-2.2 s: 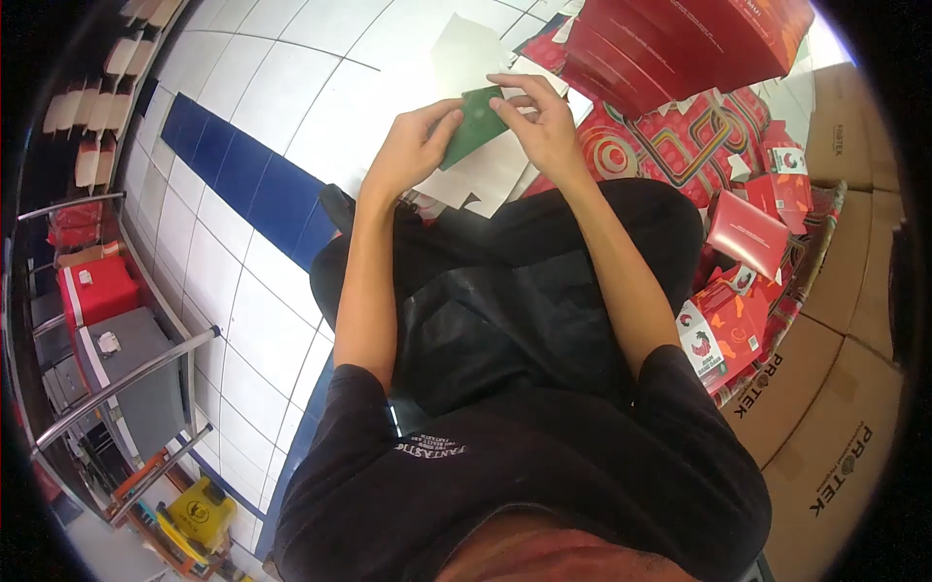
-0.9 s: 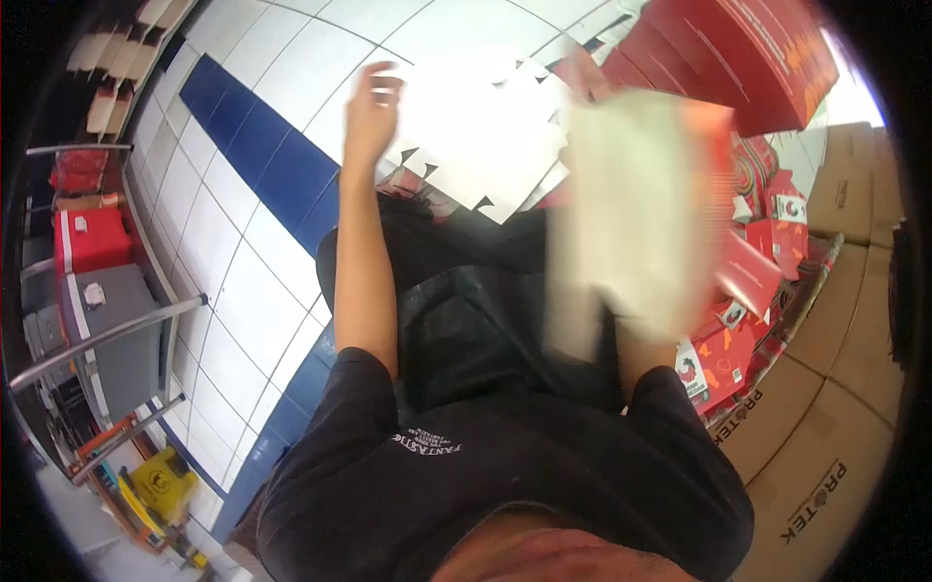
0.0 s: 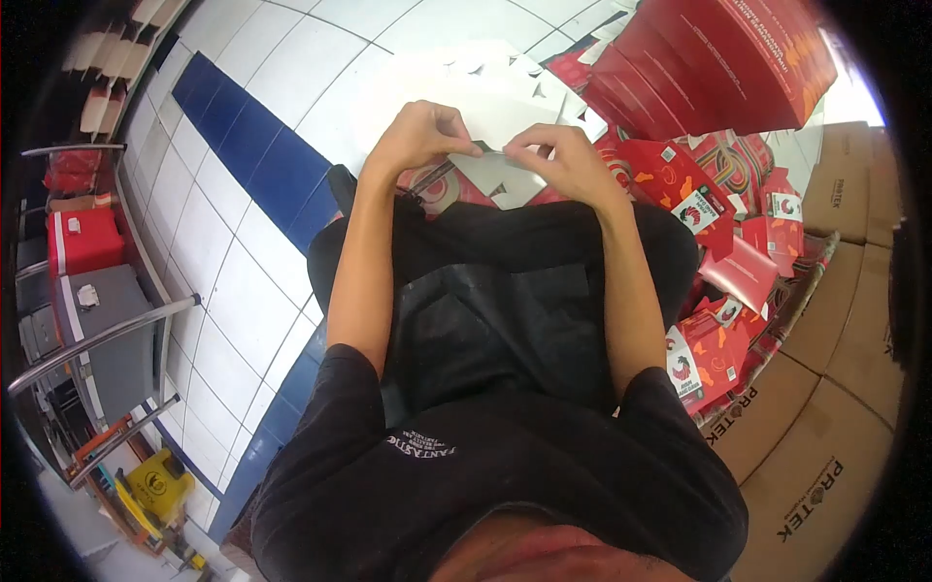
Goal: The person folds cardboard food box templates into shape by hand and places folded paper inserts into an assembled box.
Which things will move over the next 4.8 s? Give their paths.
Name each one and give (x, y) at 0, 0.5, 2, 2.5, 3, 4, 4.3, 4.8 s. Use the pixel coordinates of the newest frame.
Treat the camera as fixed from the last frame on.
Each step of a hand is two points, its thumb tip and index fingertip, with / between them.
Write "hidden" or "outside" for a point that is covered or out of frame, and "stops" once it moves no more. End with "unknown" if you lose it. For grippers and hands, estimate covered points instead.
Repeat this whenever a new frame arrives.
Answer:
red and green cardboard food box: (466, 124) (481, 124) (438, 55) (400, 87) (434, 96) (455, 98) (453, 96) (395, 81)
left hand: (473, 146)/(459, 145) (465, 106)/(462, 97) (495, 102)/(488, 81) (484, 95)/(476, 78) (507, 122)/(502, 93) (497, 103)/(494, 96) (507, 113)/(503, 100) (488, 114)/(480, 87)
right hand: (511, 156)/(514, 142) (538, 107)/(540, 98) (476, 138)/(503, 88) (499, 128)/(498, 115) (510, 123)/(530, 84) (527, 122)/(517, 99) (524, 117)/(524, 96) (496, 144)/(508, 82)

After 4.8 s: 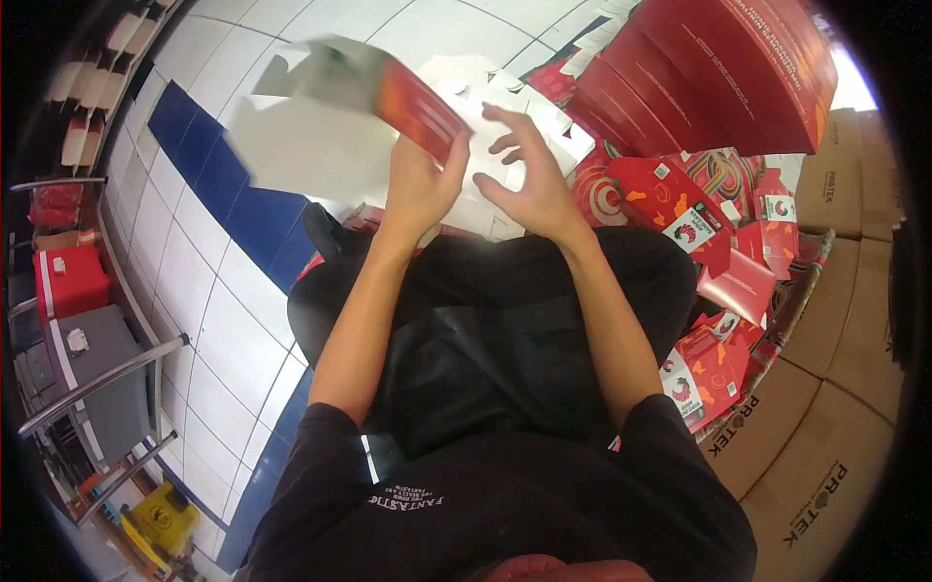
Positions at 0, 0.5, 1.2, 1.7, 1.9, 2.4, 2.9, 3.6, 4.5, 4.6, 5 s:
red and green cardboard food box: (357, 124) (394, 148) (387, 138) (410, 140) (404, 138) (454, 127) (454, 125) (395, 172) (789, 249) stops
red and green cardboard food box: hidden hidden hidden hidden hidden hidden (493, 211) (493, 211) (474, 147) (465, 150) (456, 146)
left hand: (467, 148)/(456, 116) (455, 122)/(423, 93) (454, 123)/(427, 89) (489, 142)/(469, 107) (481, 134)/(459, 99) (465, 161)/(471, 139) (457, 152)/(455, 140) (287, 108)/(288, 75) (453, 154)/(451, 149) (437, 140)/(439, 133) (452, 161)/(461, 147)
right hand: (476, 181)/(487, 109) (493, 157)/(483, 129) (501, 155)/(488, 135) (496, 155)/(494, 131) (498, 146)/(491, 125) (528, 128)/(518, 118) (493, 152)/(495, 129) (484, 203)/(485, 120) (531, 144)/(525, 122) (520, 153)/(522, 129) (496, 169)/(495, 157)

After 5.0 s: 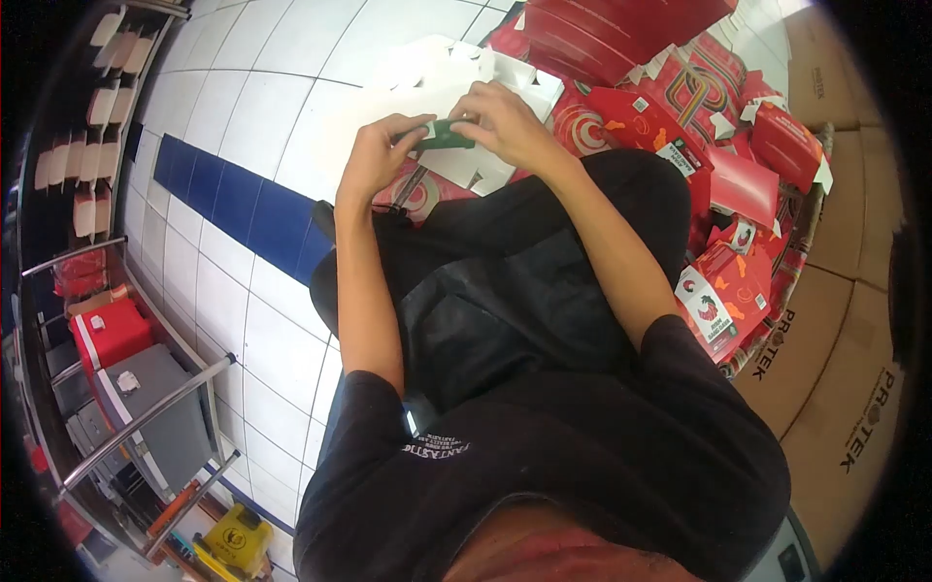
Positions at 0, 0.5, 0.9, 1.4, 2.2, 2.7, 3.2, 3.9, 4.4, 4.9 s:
red and green cardboard food box: (422, 116) (399, 123) (392, 131) (380, 123) (395, 117) (395, 112) (394, 106) (366, 120) (357, 106) (377, 116)
left hand: (422, 130)/(428, 117) (419, 135)/(430, 118) (412, 99)/(402, 93) (440, 101)/(426, 88) (430, 98)/(416, 81) (443, 103)/(427, 75) (437, 95)/(425, 76) (445, 109)/(435, 105) (406, 99)/(364, 74) (444, 128)/(411, 88)
right hand: (461, 126)/(458, 117) (451, 128)/(449, 120) (422, 141)/(435, 92) (456, 110)/(455, 94) (451, 120)/(451, 109) (454, 121)/(454, 111) (452, 118)/(453, 111) (454, 113)/(456, 109) (435, 142)/(441, 73) (460, 95)/(455, 64)

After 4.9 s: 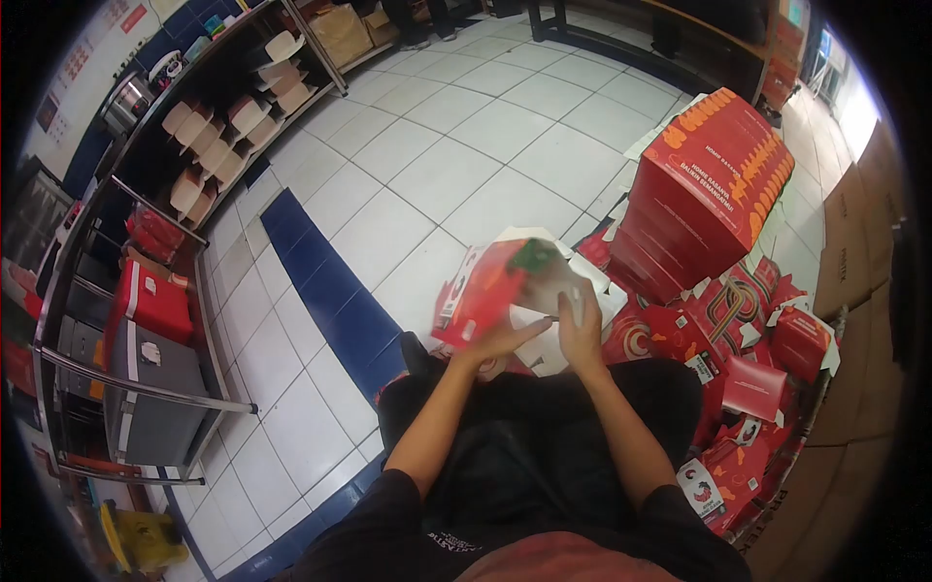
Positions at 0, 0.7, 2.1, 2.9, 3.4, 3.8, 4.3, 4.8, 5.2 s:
red and green cardboard food box: (495, 291) (482, 296) (527, 293) (531, 278) (533, 286) (521, 291) (521, 289) (503, 312) (808, 405)
left hand: (538, 317)/(525, 278) (524, 290)/(515, 274) (528, 332)/(525, 311) (500, 281)/(503, 279) (514, 298)/(516, 295) (513, 299)/(516, 295) (512, 298)/(516, 297) (452, 267)/(467, 262) (510, 331)/(527, 314)
right hand: (558, 297)/(561, 272) (545, 306)/(544, 292) (551, 297)/(547, 292) (566, 288)/(559, 279) (544, 303)/(550, 289) (535, 307)/(531, 297) (533, 308)/(533, 301) (529, 330)/(539, 275) (642, 286)/(559, 285)

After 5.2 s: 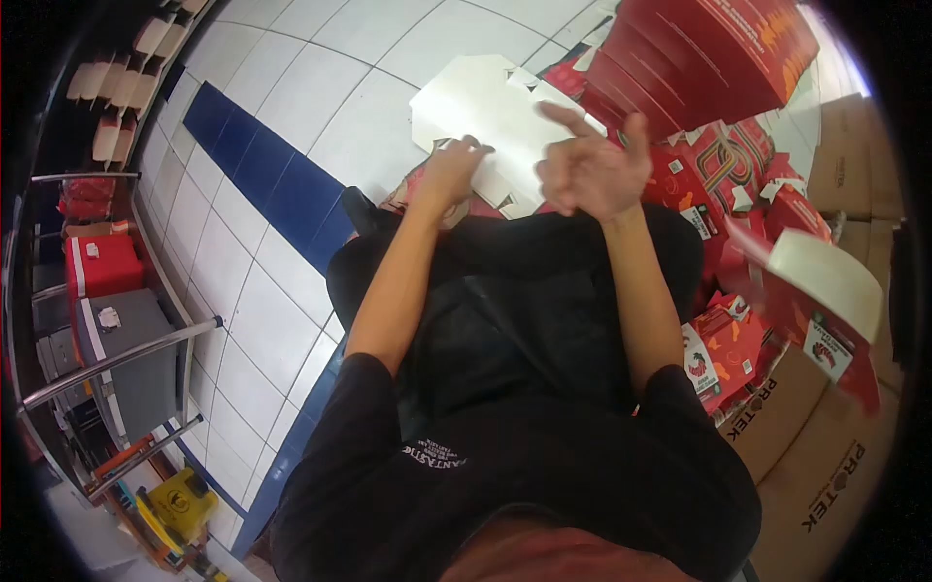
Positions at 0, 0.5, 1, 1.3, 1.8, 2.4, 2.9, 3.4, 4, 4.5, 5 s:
red and green cardboard food box: (813, 303) (785, 337) stops
red and green cardboard food box: (481, 124) (508, 127) (519, 129) (511, 133) (513, 125) (503, 107) (502, 108) (495, 103) (502, 96) (499, 111) (483, 118)
left hand: (468, 169)/(487, 148) (496, 166)/(490, 166) (479, 148)/(479, 145) (504, 203)/(516, 178) (523, 167)/(517, 164) (510, 136)/(512, 112) (503, 134)/(506, 113) (503, 127)/(502, 121) (472, 117)/(478, 105) (459, 116)/(460, 105) (476, 134)/(488, 116)
right hand: (647, 110)/(531, 100) (571, 106)/(527, 102) (523, 180)/(526, 160) (533, 166)/(535, 152) (535, 166)/(541, 155) (536, 130)/(538, 133) (532, 129)/(528, 131) (536, 120)/(534, 128) (555, 104)/(553, 104) (549, 120)/(539, 111) (531, 125)/(534, 116)

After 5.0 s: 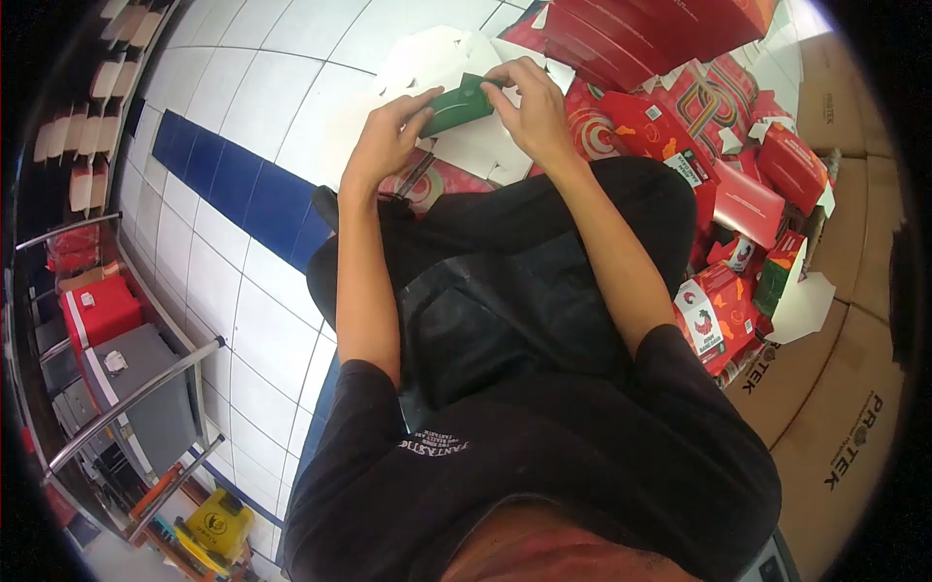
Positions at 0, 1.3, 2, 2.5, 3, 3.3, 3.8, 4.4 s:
red and green cardboard food box: (434, 95) (396, 92) (370, 87) (381, 88) (406, 65) (408, 81) (399, 58) (367, 112)
left hand: (430, 112)/(440, 92) (405, 79)/(373, 56) (425, 84)/(418, 82) (462, 96)/(461, 90) (457, 90)/(456, 90) (456, 92)/(450, 83) (443, 111)/(443, 90) (399, 77)/(376, 64)
right hand: (485, 92)/(488, 83) (474, 98)/(475, 86) (456, 115)/(452, 93) (468, 105)/(470, 95) (461, 104)/(473, 72) (453, 115)/(473, 63) (470, 90)/(510, 29) (468, 97)/(456, 73)

